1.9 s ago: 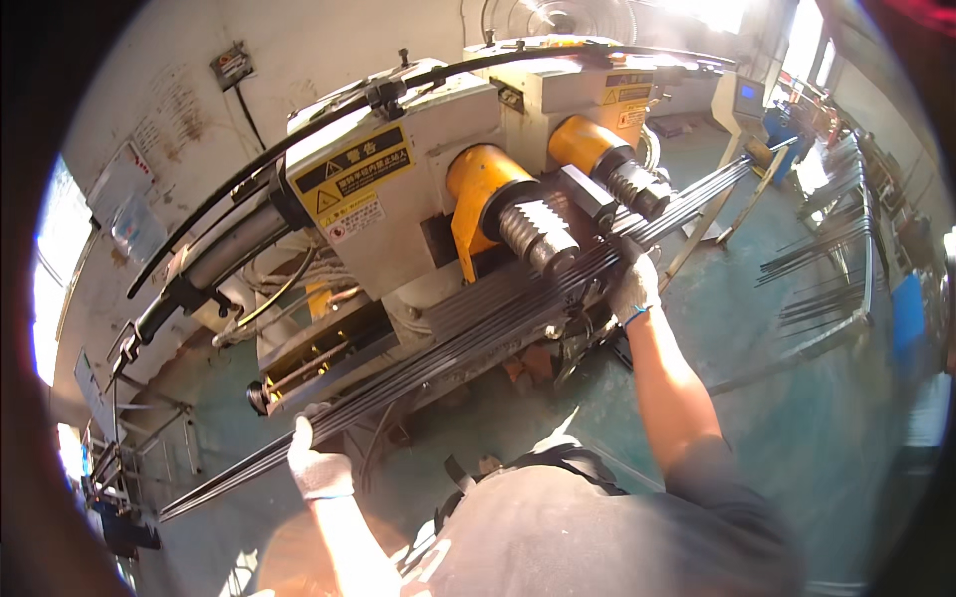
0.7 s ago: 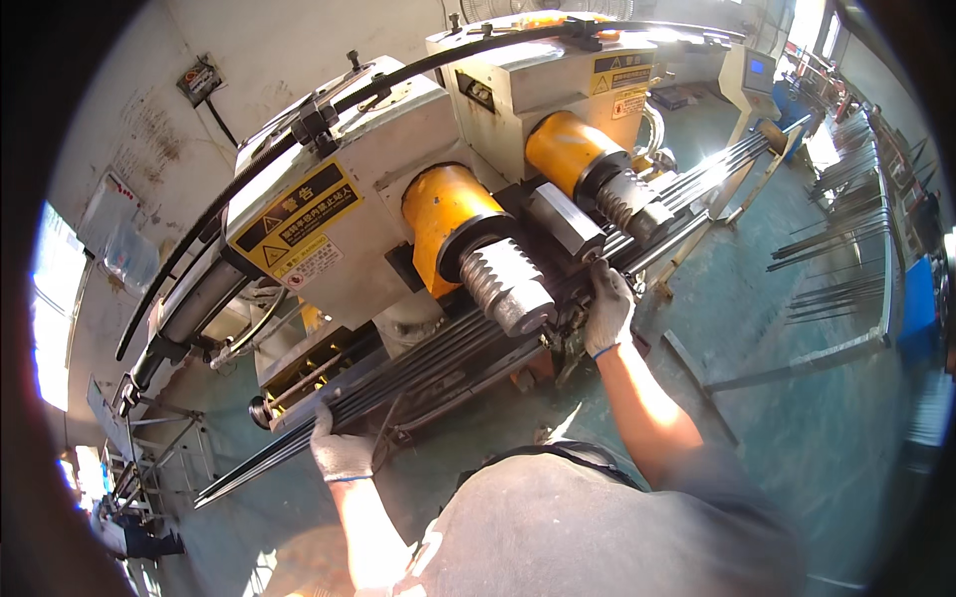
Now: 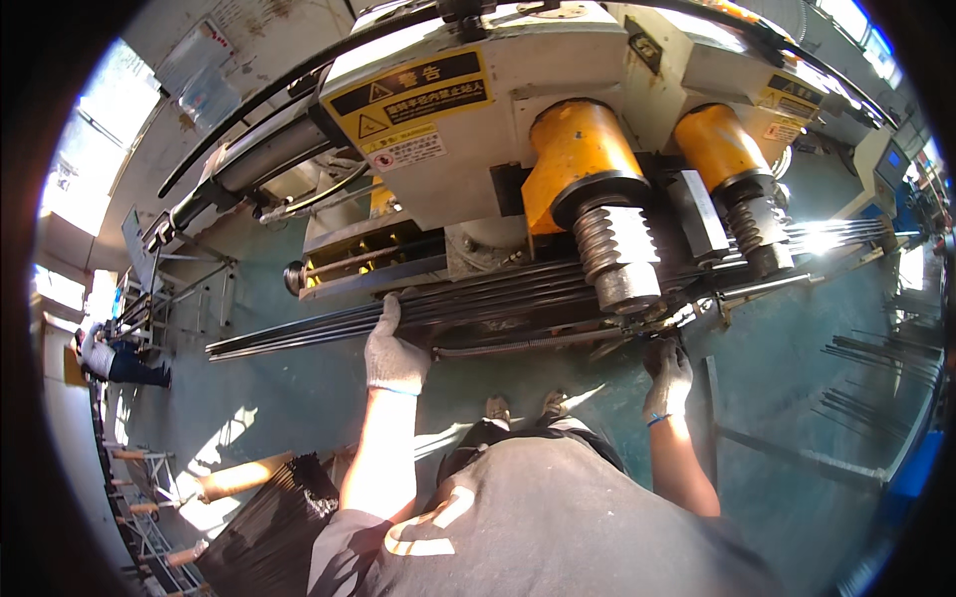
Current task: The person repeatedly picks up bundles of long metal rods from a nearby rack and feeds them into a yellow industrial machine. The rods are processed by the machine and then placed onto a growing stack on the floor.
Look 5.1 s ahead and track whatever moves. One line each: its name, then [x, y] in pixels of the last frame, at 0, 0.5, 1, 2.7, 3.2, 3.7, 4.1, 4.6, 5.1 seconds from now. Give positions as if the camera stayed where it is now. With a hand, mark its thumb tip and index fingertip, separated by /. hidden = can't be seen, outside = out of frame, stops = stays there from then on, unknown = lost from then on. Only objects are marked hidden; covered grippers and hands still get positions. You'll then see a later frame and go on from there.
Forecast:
bundle of long dark metal rods: [530, 291] [455, 295] [407, 304] [535, 325] [542, 331] [553, 277] [559, 271] [669, 260] [684, 263]
left hand: [389, 299]/[404, 287] [273, 324]/[280, 309] [216, 343]/[211, 336] [282, 358]/[291, 344] [375, 359]/[385, 348] [363, 339]/[374, 331] [289, 329]/[306, 298] [212, 236]/[231, 211] [398, 9]/outside
right hand: [673, 342]/[660, 341] [659, 388]/[652, 396] [602, 425]/[600, 433] [611, 386]/[609, 392] [642, 343]/[639, 347] [692, 312]/[686, 306] [721, 246]/[701, 246] [713, 236]/[705, 231] [708, 228]/[704, 217]

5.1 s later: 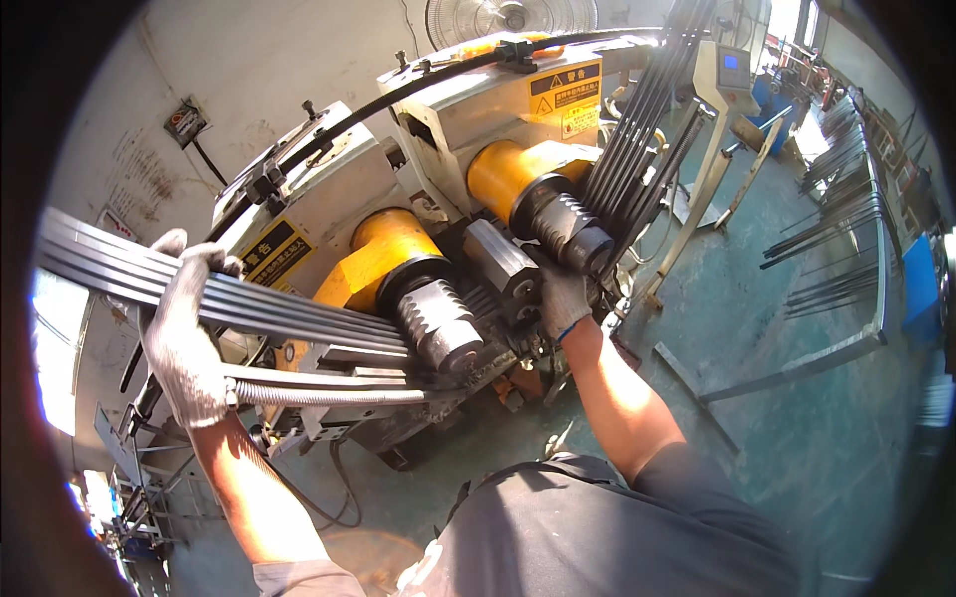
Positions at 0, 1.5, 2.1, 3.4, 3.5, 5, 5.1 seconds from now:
bundle of long dark metal rods: [490, 301] [491, 303] [497, 303] [497, 311] [497, 312] [864, 298] [866, 293]
left hand: [201, 246]/[192, 232] [282, 159]/[296, 141] [220, 160]/[242, 143] [223, 196]/[232, 187] [224, 195]/[232, 187] [715, 426]/[708, 414] [720, 437]/[711, 427]
right hand: [534, 252]/[531, 243] [532, 251]/[529, 245] [517, 266]/[508, 263] [526, 268]/[520, 271] [524, 269]/[518, 272] [883, 277]/[884, 279] [889, 265]/[891, 267]

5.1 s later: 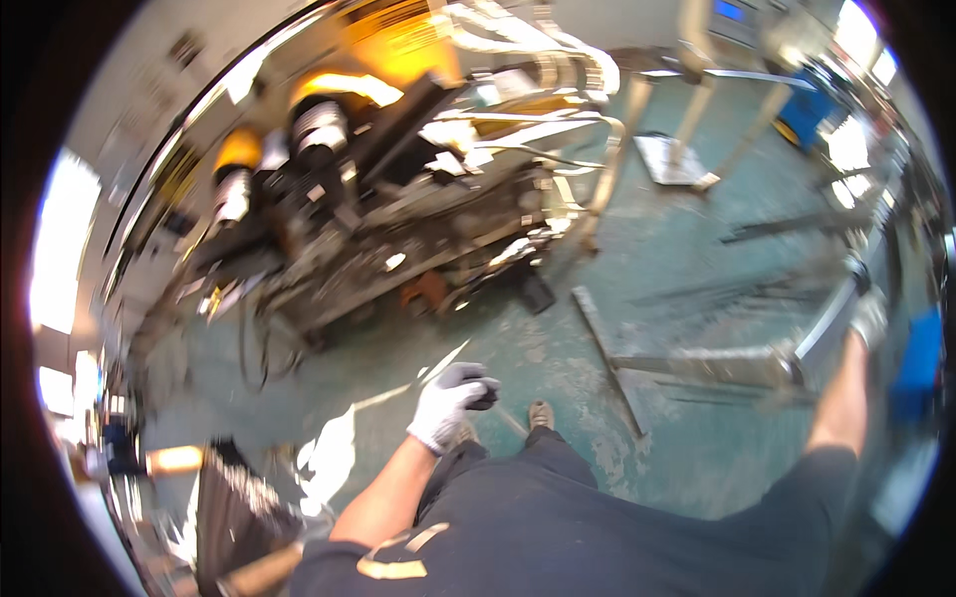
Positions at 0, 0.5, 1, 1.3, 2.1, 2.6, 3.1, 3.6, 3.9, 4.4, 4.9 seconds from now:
bundle of long dark metal rods: hidden hidden hidden hidden [221, 529] [224, 529] [219, 535] [234, 525] [235, 488] [217, 382] [217, 289]
left hand: [476, 383]/[480, 370] [358, 462]/[356, 452] [227, 569]/[221, 567] [223, 586]/[220, 589] [231, 586]/[226, 588] [231, 585]/[226, 588] [217, 564]/[209, 565] [223, 527]/[225, 523] [212, 507]/[212, 505] [154, 412]/[157, 412] [146, 340]/[151, 336]
right hand: [872, 291]/[876, 297] [584, 397]/[593, 387] [340, 402]/[339, 390] [267, 476]/[262, 463] [240, 490]/[235, 480] [242, 493]/[241, 485] [228, 499]/[229, 484] [279, 456]/[278, 447] [294, 414]/[291, 409] [351, 305]/[362, 282] [338, 210]/[343, 201]

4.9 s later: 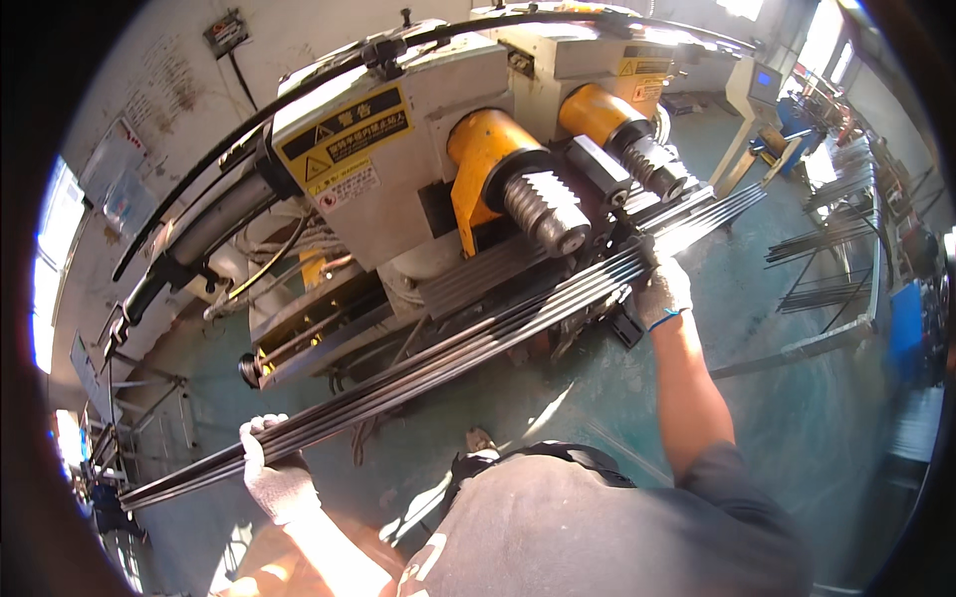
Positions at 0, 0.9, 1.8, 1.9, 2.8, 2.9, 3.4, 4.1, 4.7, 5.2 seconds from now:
bundle of long dark metal rods: [485, 337] [493, 278] [480, 294] [490, 289] [374, 337] [368, 345] [365, 345] [345, 350] [483, 305] [504, 339]
left hand: [242, 437]/[253, 429] [292, 356]/[300, 344] [321, 346]/[331, 333] [349, 331]/[359, 320] [208, 424]/[212, 411] [197, 434]/[200, 421] [187, 444]/[189, 431] [191, 441]/[184, 428] [198, 463]/[206, 442] [382, 392]/[388, 384]
right hand: [648, 243]/[645, 234] [601, 216]/[592, 218] [633, 261]/[617, 268] [631, 267]/[613, 273] [606, 368]/[601, 376] [600, 380]/[597, 390] [618, 372]/[619, 384] [593, 378]/[592, 389] [570, 374]/[570, 386] [601, 346]/[611, 357]

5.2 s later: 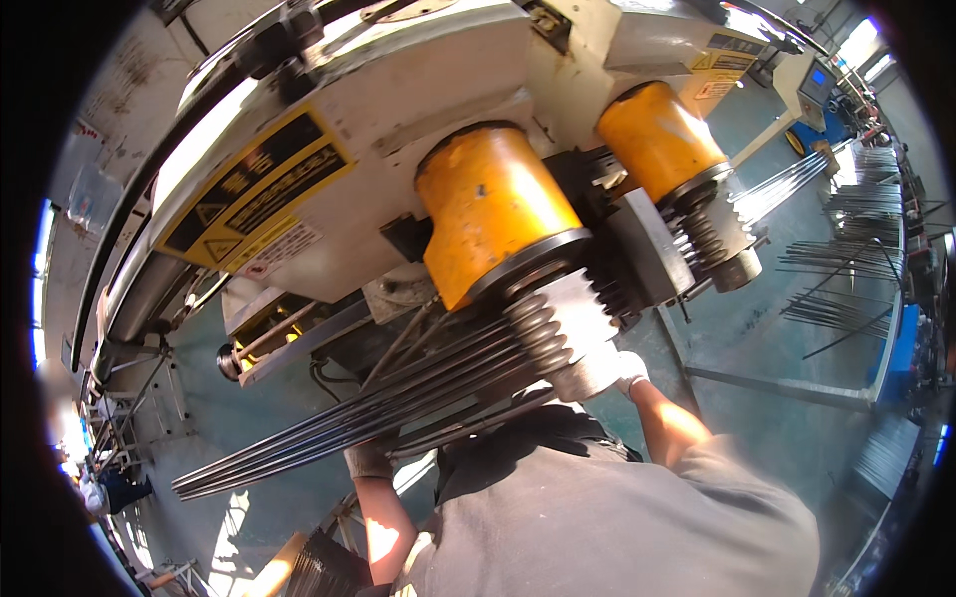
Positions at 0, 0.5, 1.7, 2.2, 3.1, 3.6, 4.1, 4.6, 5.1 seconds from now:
bundle of long dark metal rods: [493, 355] [460, 313] [578, 251] [631, 234] [629, 312] [635, 315] [641, 328] [624, 319] [634, 327]
right hand: [598, 359]/[607, 368] [591, 371]/[591, 374] [609, 234]/[599, 225] [646, 213]/[645, 189] [622, 222]/[612, 201] [643, 223]/[636, 204] [643, 223]/[636, 205] [609, 244]/[605, 232] [614, 246]/[610, 237]

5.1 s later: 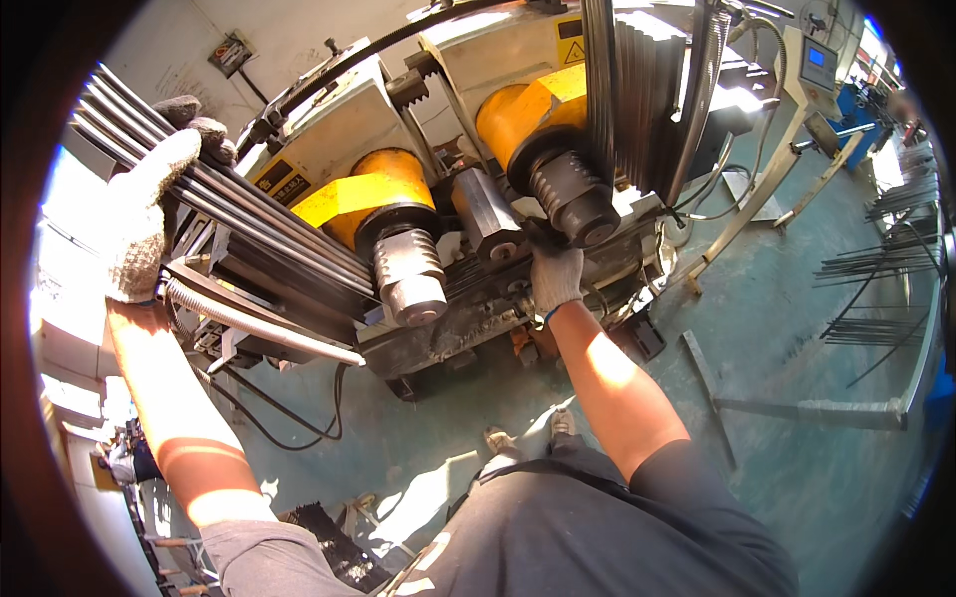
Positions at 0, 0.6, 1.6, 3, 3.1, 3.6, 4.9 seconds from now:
bundle of long dark metal rods: [471, 278] [479, 271] [896, 460] hidden hidden hidden hidden
left hand: [188, 137]/[197, 113] [201, 133]/[205, 112] [616, 486]/[628, 480] outside outside outside outside
right hand: [532, 238]/[526, 230] [527, 227]/[528, 221] [909, 439]/[910, 437] [605, 444]/[602, 431] [539, 483]/[535, 467] [372, 588]/[351, 577] [353, 588]/[359, 587]

